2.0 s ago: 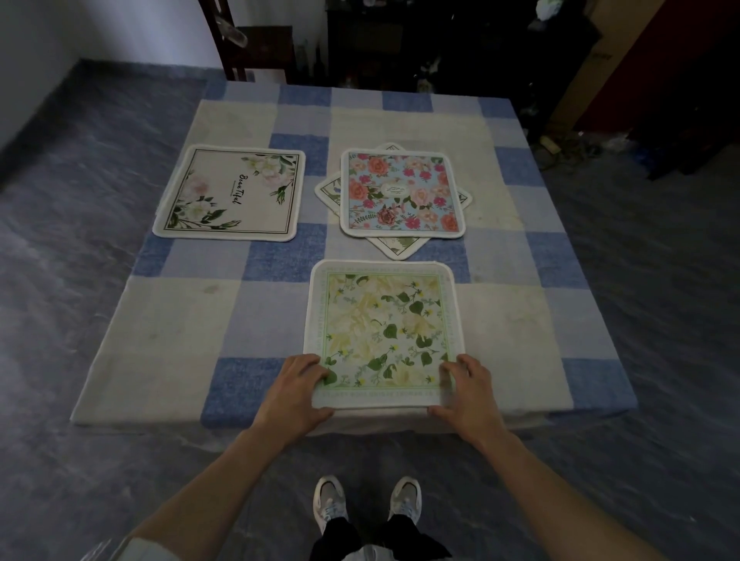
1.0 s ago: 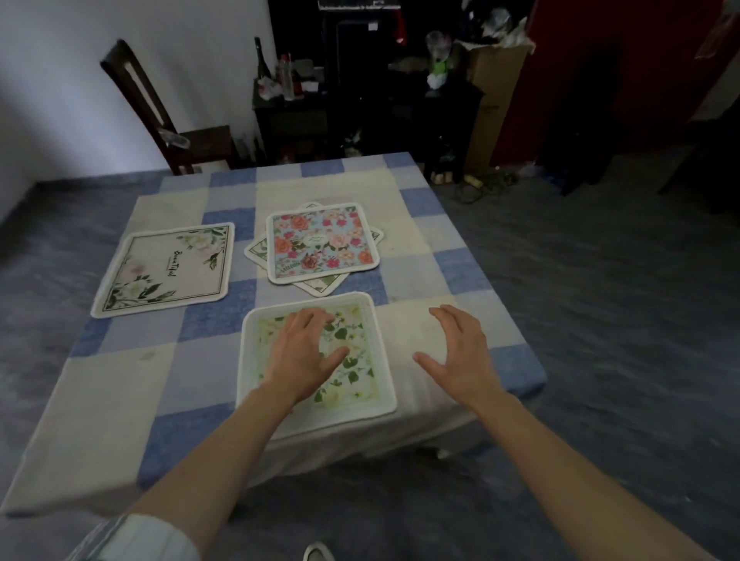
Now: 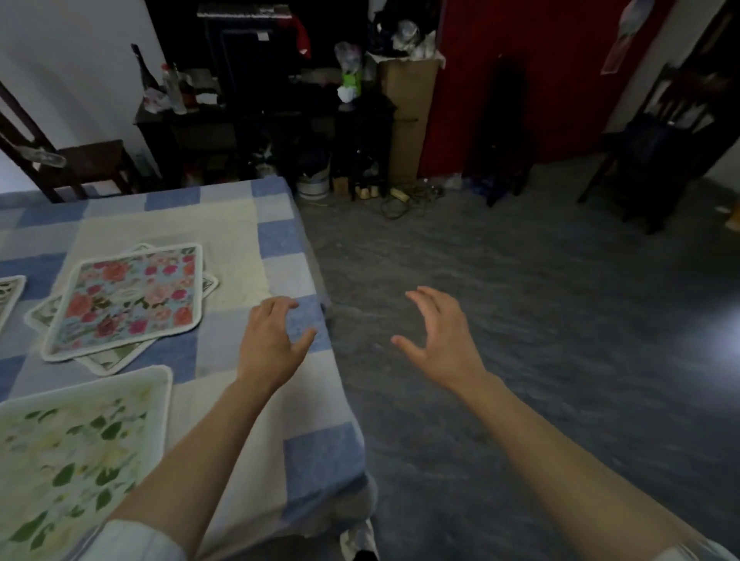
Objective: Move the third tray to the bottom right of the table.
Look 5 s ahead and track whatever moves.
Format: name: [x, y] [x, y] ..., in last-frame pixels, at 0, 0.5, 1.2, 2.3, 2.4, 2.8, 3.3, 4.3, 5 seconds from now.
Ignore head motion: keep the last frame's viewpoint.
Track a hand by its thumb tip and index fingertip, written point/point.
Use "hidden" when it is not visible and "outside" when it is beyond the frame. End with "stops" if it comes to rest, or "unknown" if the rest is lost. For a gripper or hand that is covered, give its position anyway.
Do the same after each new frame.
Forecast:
left hand: [312, 328]/[295, 307] [332, 270]/[316, 255] [331, 224]/[313, 217] [230, 245]/[212, 245] [223, 254]/[206, 256] [230, 242]/[214, 244] [219, 249]/[201, 255] [202, 253]/[179, 259] [184, 242]/[178, 241]
right hand: [395, 337]/[412, 293] [397, 265]/[407, 231] [384, 209]/[377, 183] [251, 212]/[230, 193] [244, 217]/[222, 201] [227, 208]/[202, 198] [217, 223]/[187, 217] [200, 240]/[185, 246] [178, 232]/[172, 235]

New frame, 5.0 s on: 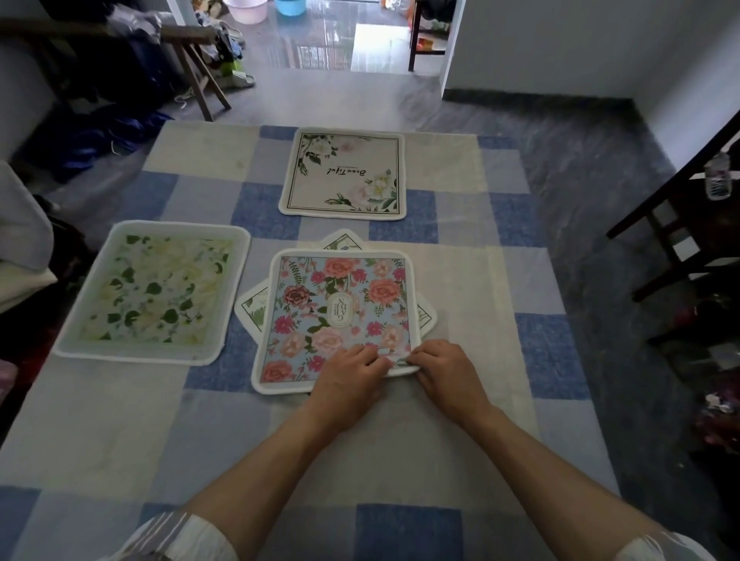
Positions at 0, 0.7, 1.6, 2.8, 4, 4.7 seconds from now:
blue tray with pink roses: [338, 317] [362, 363] [315, 416] [269, 445] [257, 472] [283, 459]
left hand: [377, 382]/[381, 373] [369, 452]/[380, 440] [228, 522]/[241, 502] outside outside outside
right hand: [415, 370]/[411, 361] [432, 450]/[422, 434] [353, 520]/[348, 501] outside/[327, 539] [330, 549]/[326, 543] outside

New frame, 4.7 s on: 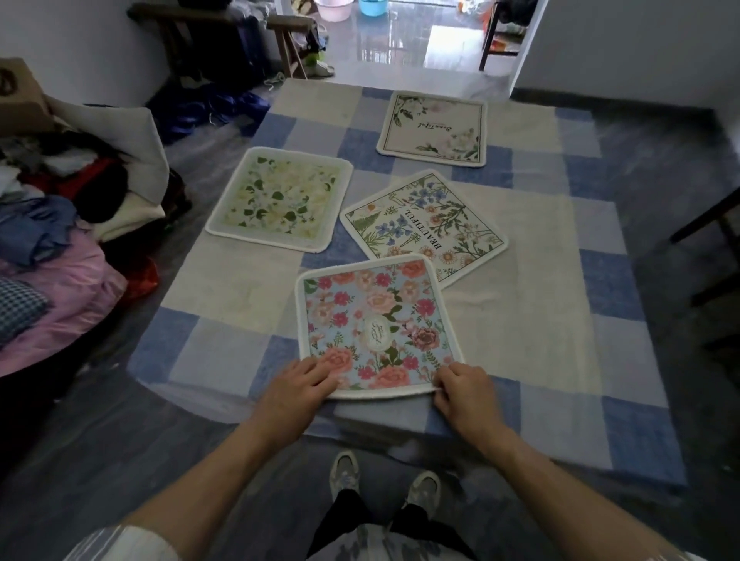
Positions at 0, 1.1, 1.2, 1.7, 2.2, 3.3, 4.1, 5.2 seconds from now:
white wildflower tray lettered BEAUTIFUL: [423, 227] [423, 227] [423, 227] [423, 227] [423, 227] [419, 228] [531, 217] [550, 210]
left hand: [324, 396]/[331, 390] [320, 363]/[314, 331] [323, 365]/[317, 333] [329, 341]/[319, 324] [399, 276]/[395, 262] [483, 264]/[483, 256] [591, 252]/[587, 250] [509, 238]/[501, 232]
right hand: [439, 391]/[442, 390] [413, 414]/[444, 373] [412, 417]/[445, 378] [426, 386]/[459, 364] [481, 287]/[498, 273] [511, 237]/[507, 231] [626, 231]/[626, 233] [551, 264]/[568, 237]

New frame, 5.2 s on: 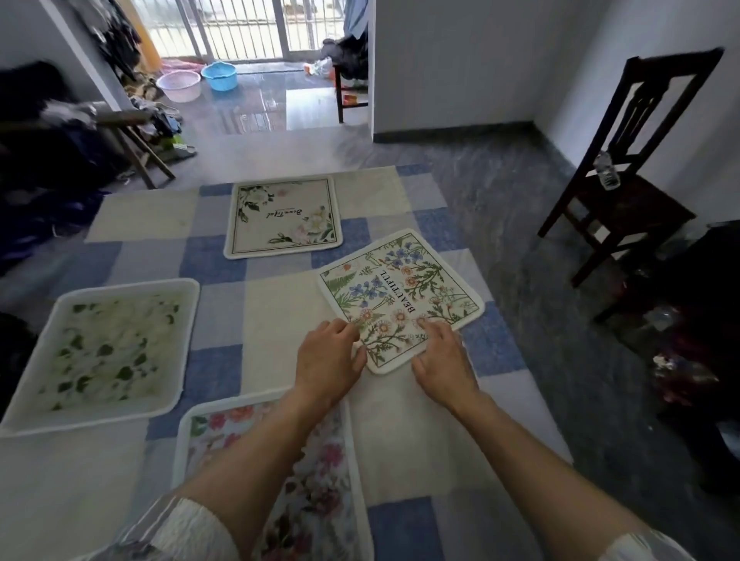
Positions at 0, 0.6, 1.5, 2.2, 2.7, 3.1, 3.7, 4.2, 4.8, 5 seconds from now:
blue tray with pink roses: [275, 492] [275, 492] [272, 488] [277, 497] [277, 501] [277, 500] [328, 459] stops
left hand: [364, 347]/[355, 340] [223, 500]/[212, 496] outside/[176, 546] outside/[182, 555] outside/[192, 557] outside/[194, 560] outside/[160, 536] [220, 552]/[208, 501] outside outside
right hand: [417, 355]/[425, 319] [320, 519]/[329, 475] outside/[342, 502] outside/[354, 522] outside/[342, 525] outside/[347, 524] outside/[341, 501] outside/[381, 524] outside outside

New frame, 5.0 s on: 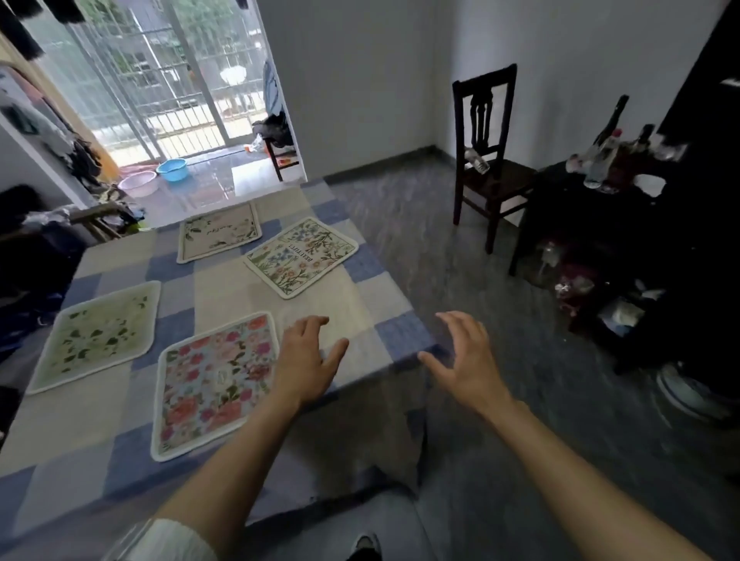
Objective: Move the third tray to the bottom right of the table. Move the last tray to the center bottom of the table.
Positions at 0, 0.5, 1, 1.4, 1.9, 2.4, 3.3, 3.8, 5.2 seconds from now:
left hand: [343, 337]/[327, 319] [453, 296]/[434, 275] [459, 237]/[443, 220] [426, 227]/[412, 217] [393, 201]/[377, 196] [344, 204]/[331, 207] [334, 219]/[329, 225] [347, 232]/[334, 238] [346, 236]/[345, 233]
right hand: [421, 355]/[440, 319] [515, 308]/[535, 280] [512, 226]/[524, 204] [461, 201]/[466, 188] [412, 178]/[407, 167] [354, 178]/[343, 169] [323, 208]/[307, 208] [326, 219]/[310, 224] [331, 211]/[330, 212]

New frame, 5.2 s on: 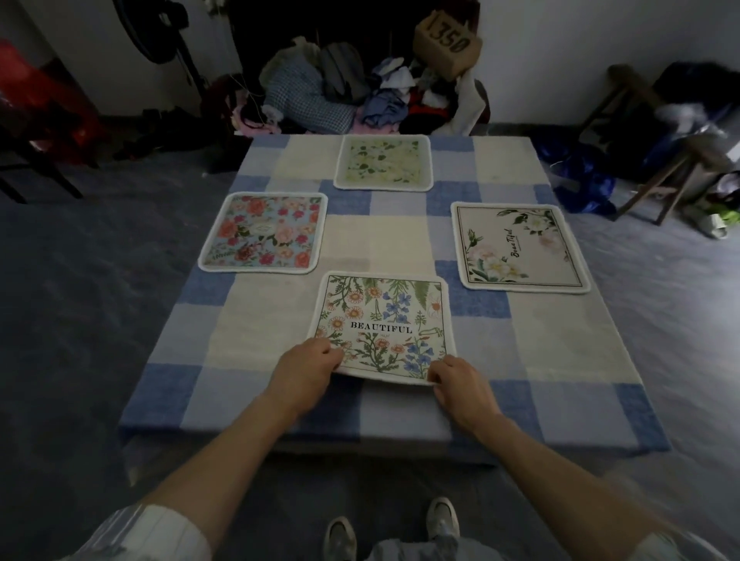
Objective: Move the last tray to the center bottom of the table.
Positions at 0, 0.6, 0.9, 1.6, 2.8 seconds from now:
white wildflower tray lettered BEAUTIFUL: [382, 326] [373, 343] [374, 345] [379, 350] [378, 352]
left hand: [328, 372]/[330, 370] [319, 405]/[319, 402] [317, 420]/[311, 373] [335, 431]/[322, 391] [329, 398]/[314, 371]
right hand: [432, 380]/[431, 378] [418, 412]/[420, 408] [416, 427]/[431, 379] [420, 421]/[439, 376] [417, 411]/[440, 375]

